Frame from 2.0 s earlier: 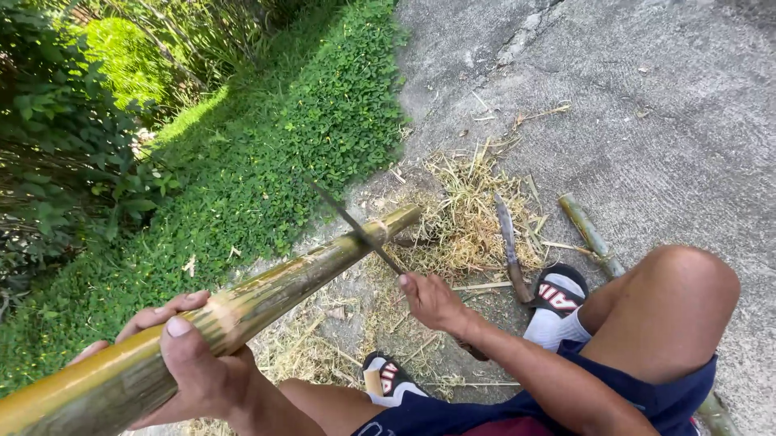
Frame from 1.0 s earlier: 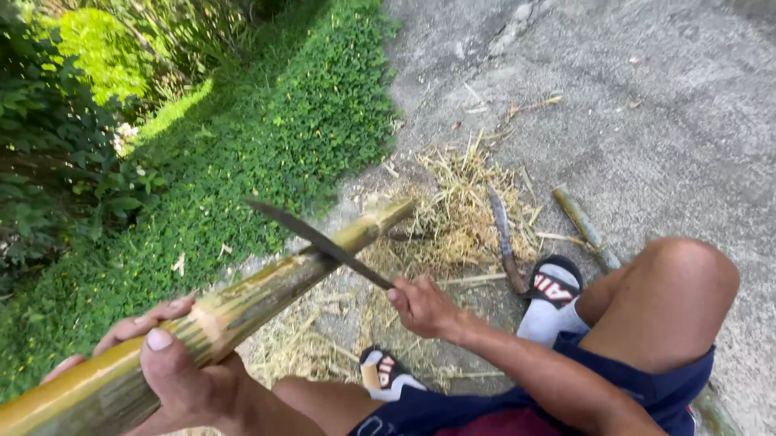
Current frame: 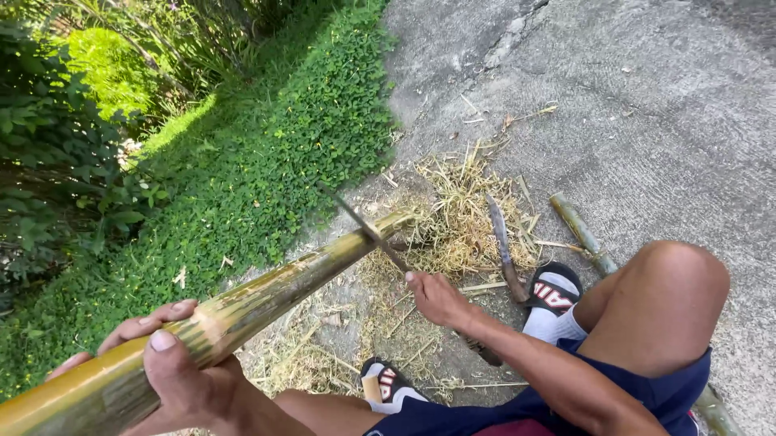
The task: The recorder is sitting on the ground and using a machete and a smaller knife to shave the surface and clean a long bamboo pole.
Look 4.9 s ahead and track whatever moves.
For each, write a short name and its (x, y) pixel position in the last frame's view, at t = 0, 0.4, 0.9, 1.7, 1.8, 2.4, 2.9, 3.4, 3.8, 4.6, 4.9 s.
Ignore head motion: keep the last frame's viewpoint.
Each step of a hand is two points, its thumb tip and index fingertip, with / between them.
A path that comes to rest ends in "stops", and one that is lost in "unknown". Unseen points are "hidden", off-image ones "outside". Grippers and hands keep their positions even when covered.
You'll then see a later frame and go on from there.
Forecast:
long yellow-green bamboo pole: (226, 321) (220, 317) (226, 316) (228, 312) (233, 309) (232, 313) (219, 301) (221, 269) (230, 268) (243, 321) (237, 326)
long dark-bladed machete: (384, 246) (378, 244) (359, 253) (356, 251) (356, 254) (390, 238) (408, 227) (441, 246) (447, 250) (331, 258) (327, 259)
left hand: (157, 331)/(79, 365) (145, 322)/(70, 358) (162, 323)/(77, 354) (168, 322)/(84, 353) (159, 319)/(78, 348) (166, 323)/(86, 353) (147, 306)/(52, 326) (103, 301)/(42, 297) (158, 268)/(89, 262) (187, 349)/(111, 359) (177, 352)/(108, 367)
right hand: (407, 274)/(415, 298) (403, 273)/(410, 292) (397, 282)/(397, 282) (398, 278)/(400, 292) (399, 282)/(401, 296) (416, 268)/(422, 292) (433, 261)/(441, 287) (454, 270)/(461, 288) (464, 286)/(463, 283) (405, 294)/(390, 276) (405, 291)/(391, 277)

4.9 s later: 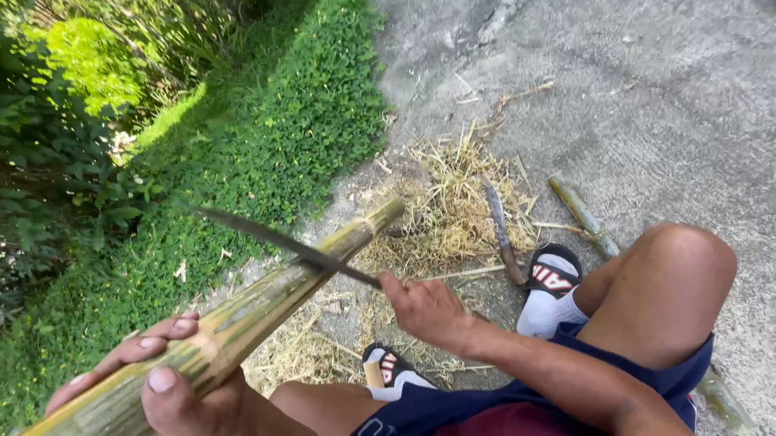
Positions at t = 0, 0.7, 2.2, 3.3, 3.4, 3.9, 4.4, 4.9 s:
long yellow-green bamboo pole: (228, 334) (226, 327) (219, 325) (220, 331) (215, 328) (216, 331) (210, 325) (207, 326)
long dark-bladed machete: (323, 259) (335, 249) (324, 260) (382, 253) (345, 249) (325, 261) (366, 240) (372, 237)
left hand: (165, 365)/(94, 382) (159, 362)/(71, 375) (153, 362)/(96, 368) (155, 368)/(87, 370) (149, 360)/(82, 371) (145, 358)/(76, 371) (138, 351)/(68, 364) (134, 352)/(64, 365)
right hand: (402, 289)/(389, 275) (407, 280)/(397, 269) (408, 286)/(399, 277) (424, 276)/(417, 268) (410, 285)/(402, 273) (397, 292)/(389, 280) (405, 274)/(400, 266) (411, 271)/(408, 265)

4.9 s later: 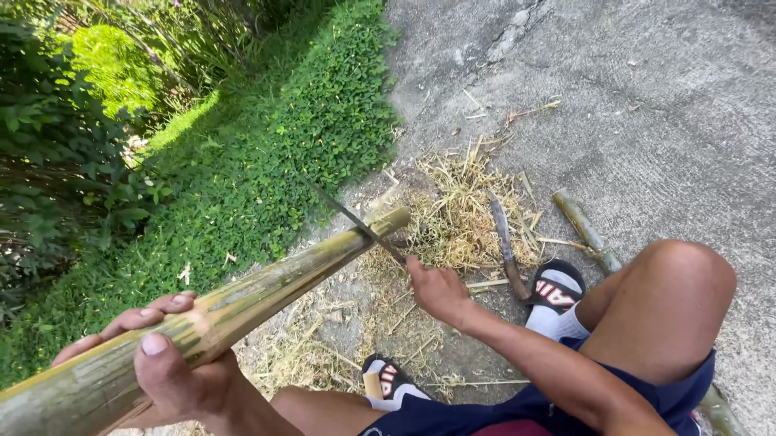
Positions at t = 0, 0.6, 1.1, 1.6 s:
long dark-bladed machete: (378, 240) (358, 254) (359, 251) (380, 237)
left hand: (153, 337)/(87, 347) (151, 329)/(79, 338) (141, 323)/(67, 336) (147, 326)/(87, 340)

